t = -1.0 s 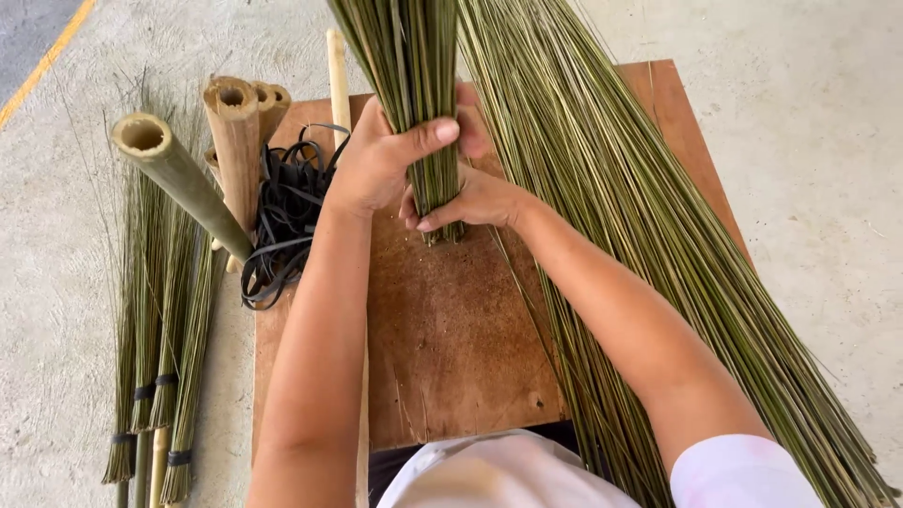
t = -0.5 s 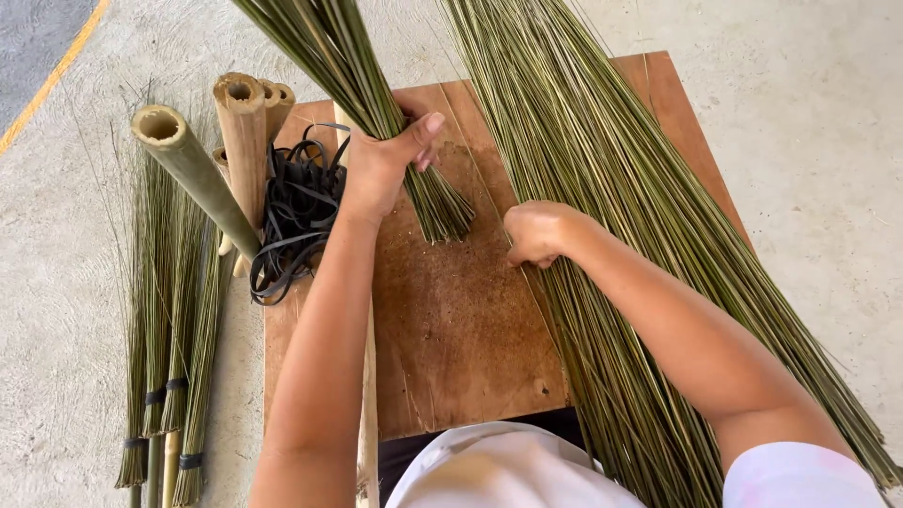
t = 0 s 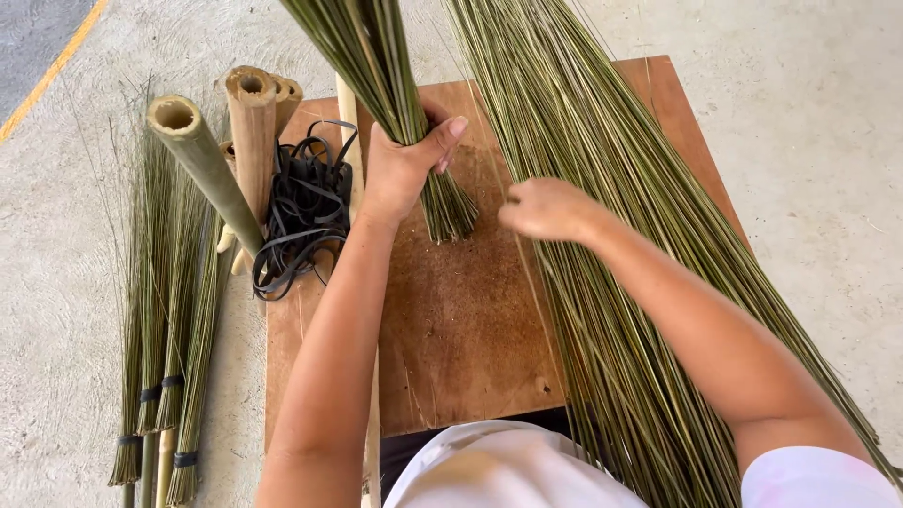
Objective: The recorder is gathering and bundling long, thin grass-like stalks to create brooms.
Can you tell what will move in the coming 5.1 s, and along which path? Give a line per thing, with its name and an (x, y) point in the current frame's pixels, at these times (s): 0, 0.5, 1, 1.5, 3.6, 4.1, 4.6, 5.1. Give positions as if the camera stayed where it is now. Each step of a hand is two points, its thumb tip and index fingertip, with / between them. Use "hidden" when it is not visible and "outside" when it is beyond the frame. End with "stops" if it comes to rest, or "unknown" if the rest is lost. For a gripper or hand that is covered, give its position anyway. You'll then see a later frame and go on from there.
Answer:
bundle of green grass stalks: (388, 92) (424, 96) (430, 100) (452, 100) (457, 108) (467, 87) (482, 105) (475, 101)
single thin grass stalk: (514, 226) (513, 189) (513, 136) hidden hidden hidden hidden hidden
left hand: (463, 122)/(449, 136) (485, 125)/(484, 121) (487, 121)/(484, 99) (490, 141)/(492, 121) (497, 142)/(505, 109) (495, 112)/(484, 95) (511, 182)/(502, 122) (504, 155)/(457, 112)

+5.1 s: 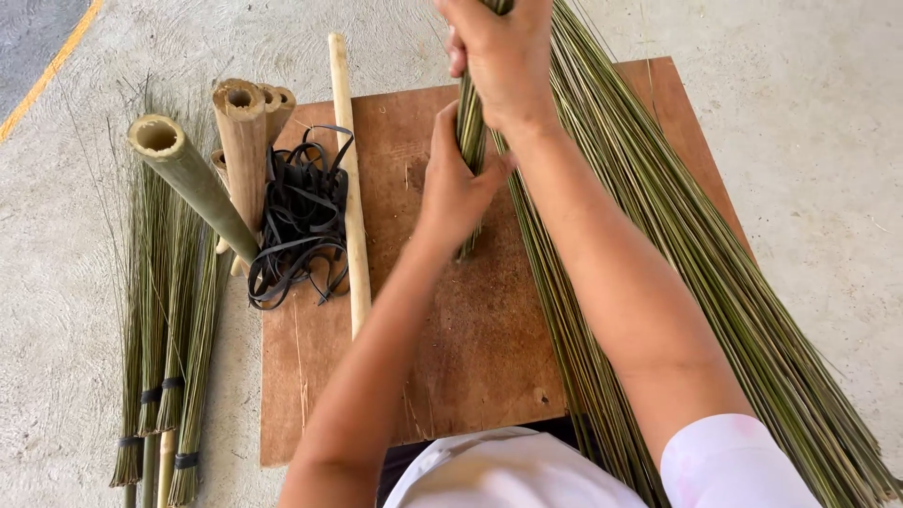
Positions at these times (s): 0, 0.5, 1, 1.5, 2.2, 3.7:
bundle of green grass stalks: (474, 92) (460, 41) (463, 57) (443, 63) (443, 67) (454, 106)
left hand: (504, 147)/(455, 102) (490, 147)/(449, 107) (489, 183)/(473, 139) (474, 179)/(460, 140) (483, 145)/(458, 113) (408, 148)/(459, 73)
right hand: outside/(451, 19) (404, 62)/(419, 42) (410, 92)/(412, 74) (407, 88)/(399, 81) (404, 91)/(417, 67) (445, 196)/(437, 198)

